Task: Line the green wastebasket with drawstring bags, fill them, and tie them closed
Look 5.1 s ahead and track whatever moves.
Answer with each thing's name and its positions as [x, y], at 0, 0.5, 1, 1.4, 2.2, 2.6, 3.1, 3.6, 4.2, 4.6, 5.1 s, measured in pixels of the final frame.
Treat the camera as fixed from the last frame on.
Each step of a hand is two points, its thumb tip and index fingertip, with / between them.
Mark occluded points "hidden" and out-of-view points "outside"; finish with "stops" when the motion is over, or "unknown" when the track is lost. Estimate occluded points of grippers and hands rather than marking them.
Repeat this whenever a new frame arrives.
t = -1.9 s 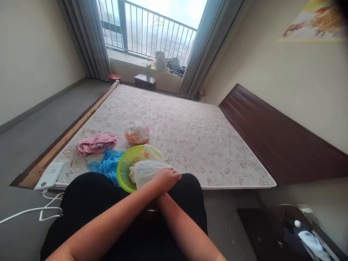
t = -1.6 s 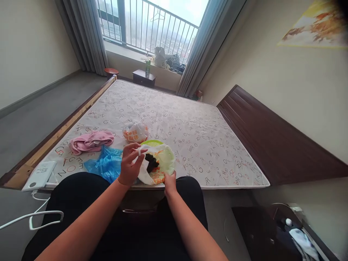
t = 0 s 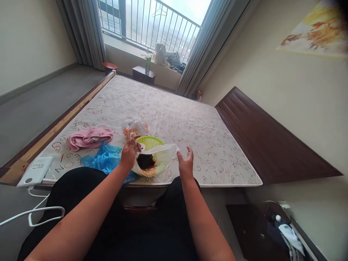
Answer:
white and orange plastic bag with handles: [153, 160] [154, 160] [153, 164] [150, 169] [158, 167] [152, 164] [154, 164] [151, 156] [149, 167] [151, 163] [153, 159]
left hand: [135, 138]/[140, 136] [121, 136]/[128, 132] [136, 139]/[147, 148] [157, 154]/[158, 157] [158, 156]/[159, 148] [165, 169]/[162, 171] [158, 157]/[161, 158] [155, 154]/[151, 154] [152, 159]/[152, 161] [154, 160]/[156, 158] [145, 150]/[147, 154]
right hand: [179, 152]/[186, 148] [194, 157]/[189, 160] [168, 155]/[171, 145] [156, 152]/[155, 153] [161, 148]/[163, 154] [152, 147]/[149, 152] [163, 152]/[160, 155] [149, 165]/[147, 165] [155, 154]/[151, 154] [155, 153]/[157, 153] [177, 149]/[182, 152]

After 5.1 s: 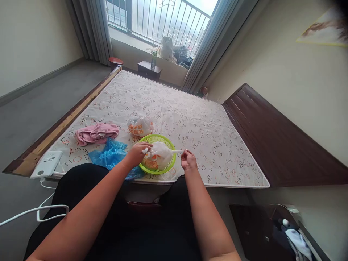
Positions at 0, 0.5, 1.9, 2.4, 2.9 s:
white and orange plastic bag with handles: [158, 157] [156, 155] [116, 127] stops
blue bag with red drawstring: [111, 156] [111, 156] hidden [123, 145] [159, 151]
right hand: [183, 147]/[188, 151] [176, 153]/[186, 146] [154, 149]/[155, 146] [180, 177]/[179, 178] [168, 158]/[177, 143]

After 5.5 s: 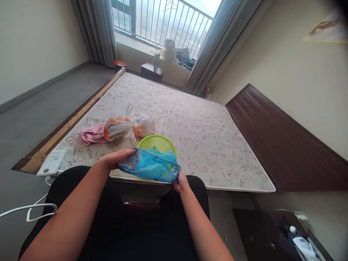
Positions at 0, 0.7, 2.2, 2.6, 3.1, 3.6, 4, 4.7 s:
green plastic wastebasket: [157, 149] [157, 149] [155, 168] [154, 169] [155, 160] [155, 164] [163, 157] [155, 158]
blue bag with red drawstring: [152, 165] [153, 164] [154, 169] [154, 170] [154, 161] [153, 164] [163, 159] [159, 166]
left hand: [139, 150]/[138, 155] [137, 163]/[139, 159] [146, 153]/[144, 153] [144, 156]/[141, 154] [136, 152]/[135, 148] [157, 174]/[158, 169] [145, 152]/[138, 145] [147, 157]/[147, 154]
right hand: [176, 165]/[172, 166] [179, 161]/[178, 160] [166, 153]/[165, 154] unknown

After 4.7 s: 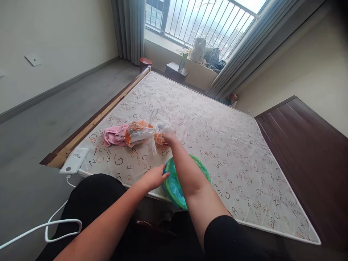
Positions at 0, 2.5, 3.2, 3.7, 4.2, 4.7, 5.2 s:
green plastic wastebasket: [184, 184] [220, 223] stops
small white and orange bag of rubbish: [162, 136] [208, 200] outside stops
blue bag with red drawstring: [179, 185] [191, 178] [187, 179] [192, 178] [194, 179] [191, 179] [193, 187]
left hand: [170, 173]/[168, 167] [173, 171]/[169, 169] [179, 166]/[176, 161] [187, 181]/[191, 179] [190, 186]/[197, 187] [175, 177]/[175, 158] [191, 178]/[189, 177]
right hand: [160, 131]/[162, 131] [174, 183]/[174, 177] [173, 198]/[168, 184] [174, 198]/[169, 187] [171, 201]/[174, 197] [196, 194]/[191, 199] [202, 197]/[198, 195]

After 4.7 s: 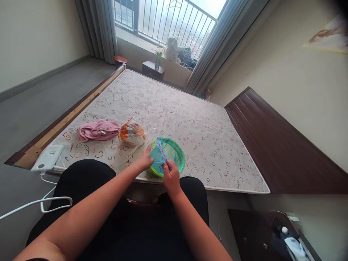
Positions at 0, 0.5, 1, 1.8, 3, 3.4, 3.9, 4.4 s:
green plastic wastebasket: [167, 158] [167, 158] [167, 158] [167, 158] [162, 160] [152, 167] [161, 166] [163, 146]
blue bag with red drawstring: [166, 157] [166, 160] [164, 160] [165, 160] [161, 160] [151, 165] [162, 163] [165, 156]
left hand: [153, 159]/[152, 143] [162, 152]/[162, 154] [161, 149]/[161, 154] [154, 158]/[151, 161] [152, 146]/[152, 141] [149, 144]/[152, 145] [148, 151]/[148, 155] [147, 146]/[147, 151]
right hand: [165, 163]/[163, 169] [168, 161]/[167, 162] [163, 165]/[164, 163] [179, 157]/[176, 158] [172, 160]/[172, 160] [168, 162]/[169, 161] [185, 151]/[186, 153] [193, 148]/[194, 142]

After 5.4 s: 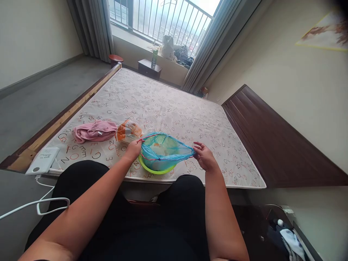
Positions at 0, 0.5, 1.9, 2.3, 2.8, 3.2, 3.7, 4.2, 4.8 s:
blue bag with red drawstring: [164, 151] [164, 152] [153, 152] [154, 153] [161, 159] [162, 161] [166, 161] [165, 155] [162, 152]
left hand: [141, 140]/[145, 142] [138, 123]/[145, 131] [184, 160]/[183, 150] [184, 160]/[183, 164] [171, 141]/[171, 146] [173, 150]/[171, 156] [169, 153]/[174, 155] [165, 149]/[166, 153] [162, 146]/[161, 150]
right hand: [193, 147]/[195, 143] [213, 135]/[216, 131] [197, 132]/[198, 133] [198, 133]/[198, 135] [174, 161]/[174, 162] [177, 157]/[170, 144] [173, 146]/[167, 148] [193, 140]/[192, 145] [164, 158]/[171, 140]

